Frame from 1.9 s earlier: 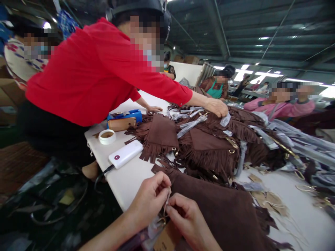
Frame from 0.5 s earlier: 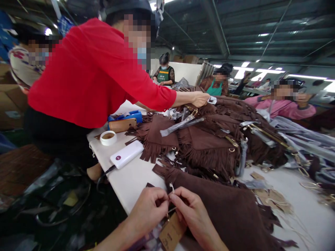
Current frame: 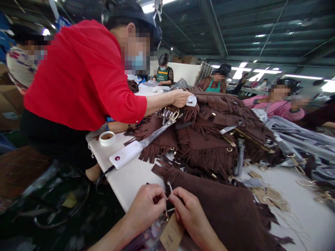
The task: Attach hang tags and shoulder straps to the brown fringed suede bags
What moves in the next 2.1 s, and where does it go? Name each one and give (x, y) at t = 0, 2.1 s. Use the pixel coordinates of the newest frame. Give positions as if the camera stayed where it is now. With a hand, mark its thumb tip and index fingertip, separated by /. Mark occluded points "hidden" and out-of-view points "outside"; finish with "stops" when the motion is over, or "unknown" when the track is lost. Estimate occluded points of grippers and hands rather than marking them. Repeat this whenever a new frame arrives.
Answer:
left hand: (161, 200)/(165, 209) (166, 199)/(166, 199)
right hand: (170, 196)/(172, 208) (180, 238)/(168, 227)

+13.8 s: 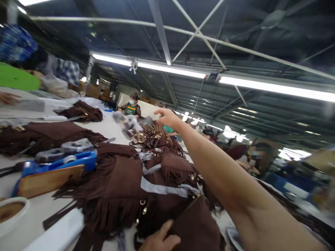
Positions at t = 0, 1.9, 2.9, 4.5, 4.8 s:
brown fringed suede bag: (195, 230) outside outside stops
bunch of clear plastic tag fasteners: hidden outside hidden (179, 213) (108, 193)
right hand: (155, 120)/(153, 114) outside outside (185, 235)/outside (109, 209)/(114, 230)

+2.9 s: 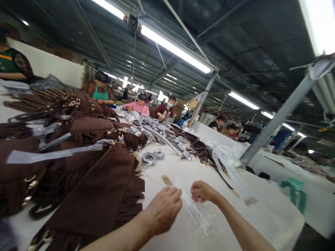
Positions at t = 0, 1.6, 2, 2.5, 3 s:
bunch of clear plastic tag fasteners: (193, 208) (62, 167) outside hidden hidden
left hand: (177, 211)/(180, 206) (66, 210)/(76, 187) unknown
right hand: (187, 190)/(189, 193) (61, 181)/(81, 187) outside unknown

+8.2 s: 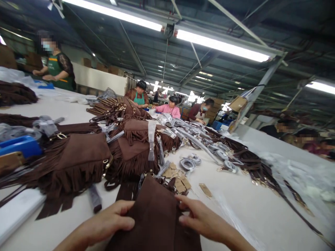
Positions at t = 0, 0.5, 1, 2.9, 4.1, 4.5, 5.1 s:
brown fringed suede bag: (154, 220) (145, 202) (138, 199) (98, 195) (98, 195) (137, 202) (140, 205)
left hand: (135, 232)/(148, 221) (126, 240)/(138, 204) unknown
right hand: (183, 217)/(173, 198) (168, 207)/(165, 172) (129, 171)/(122, 168) unknown

